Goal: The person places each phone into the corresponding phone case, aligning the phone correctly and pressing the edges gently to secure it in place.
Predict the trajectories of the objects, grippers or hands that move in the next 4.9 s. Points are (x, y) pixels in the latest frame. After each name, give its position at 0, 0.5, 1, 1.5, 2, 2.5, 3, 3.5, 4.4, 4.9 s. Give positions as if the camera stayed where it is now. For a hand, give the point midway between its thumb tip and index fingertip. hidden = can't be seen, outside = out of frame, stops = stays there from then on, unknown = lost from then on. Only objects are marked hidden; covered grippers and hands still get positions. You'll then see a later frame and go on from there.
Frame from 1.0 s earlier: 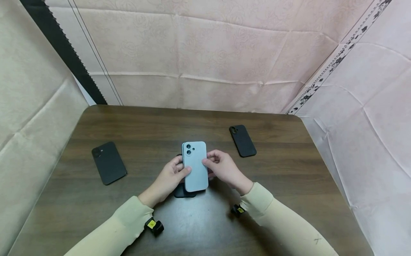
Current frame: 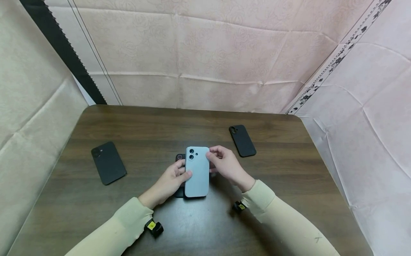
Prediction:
light blue phone case: (197, 171) (197, 173) (196, 173) (197, 174) (199, 176) (199, 177) (200, 174) (197, 166) (189, 156) (189, 157)
left hand: (191, 166) (190, 166) (191, 167) (191, 167) (193, 169) (194, 170) (194, 172) (190, 165) (182, 156) (182, 157)
right hand: (205, 154) (204, 152) (203, 152) (204, 154) (203, 152) (205, 154) (207, 152) (203, 154) (196, 170) (196, 170)

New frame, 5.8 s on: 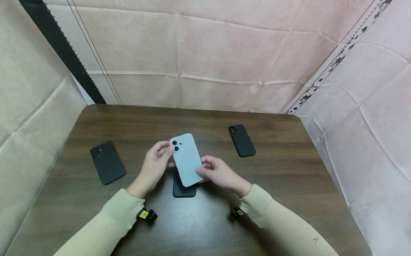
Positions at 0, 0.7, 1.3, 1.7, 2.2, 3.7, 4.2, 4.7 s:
left hand: (172, 145) (172, 146) (171, 147) (170, 148) (169, 149) (170, 151) (172, 150) (179, 156)

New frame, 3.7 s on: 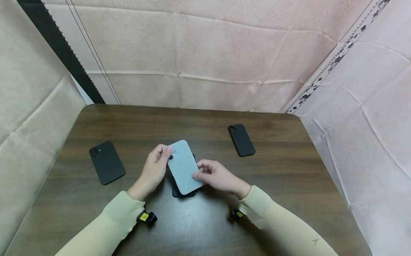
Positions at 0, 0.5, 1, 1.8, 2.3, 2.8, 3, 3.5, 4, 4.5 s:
light blue phone case: (184, 167) (183, 164) (187, 156) (188, 158) (190, 152) stops
left hand: (170, 151) (171, 150) (179, 156) (180, 158) (185, 162) (186, 161) (186, 161) (187, 164) stops
right hand: (192, 175) (192, 172) (195, 163) (195, 164) (197, 159) stops

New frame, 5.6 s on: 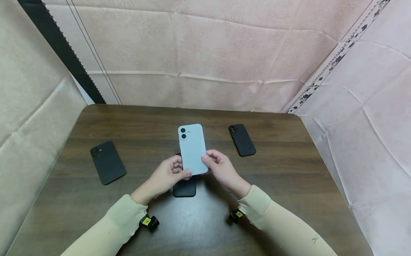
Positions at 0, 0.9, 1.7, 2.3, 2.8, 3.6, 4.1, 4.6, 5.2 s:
light blue phone case: (193, 149) (187, 151) (188, 153) (187, 156) (187, 158) (173, 157) (158, 164) (154, 169) (156, 172)
left hand: (189, 167) (180, 156) (178, 151) (177, 154) (177, 155) (163, 152) (147, 155) (143, 159) (147, 166)
right hand: (200, 156) (192, 166) (192, 167) (193, 165) (193, 168) (202, 161) (212, 155) stops

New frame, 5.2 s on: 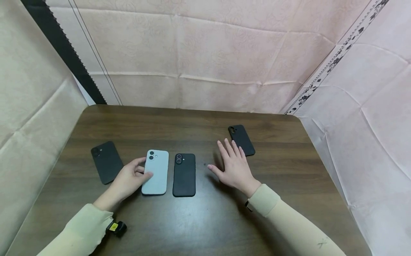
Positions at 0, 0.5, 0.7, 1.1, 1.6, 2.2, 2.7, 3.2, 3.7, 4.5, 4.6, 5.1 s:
black phone: (109, 162) (109, 162) (109, 162) (109, 162) (109, 162) (109, 162) (110, 162) (109, 161) (112, 160) (117, 157) (117, 157) (123, 152)
left hand: (147, 165) (150, 169) (150, 170) (150, 170) (150, 172) (126, 156) (111, 154) (107, 158) (106, 161) (113, 159) (113, 157) (116, 149)

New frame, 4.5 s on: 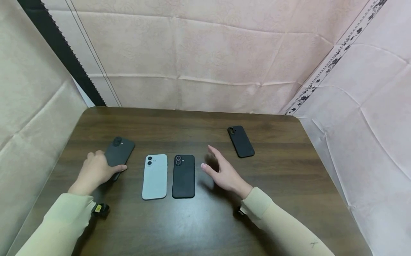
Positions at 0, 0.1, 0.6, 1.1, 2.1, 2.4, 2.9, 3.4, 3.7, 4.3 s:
black phone: (116, 159) (116, 158) (123, 154) (144, 152) (174, 167) (178, 168) (182, 170) (187, 168) (190, 167) (195, 168)
left hand: (112, 161) (112, 159) (116, 151) (137, 151) (169, 167) (172, 168) (176, 168) (180, 172) (182, 174) (186, 174)
right hand: (204, 156) (204, 156) (199, 156) (196, 155) (193, 152) (192, 153) (194, 154) (198, 150) (198, 147) (201, 147)

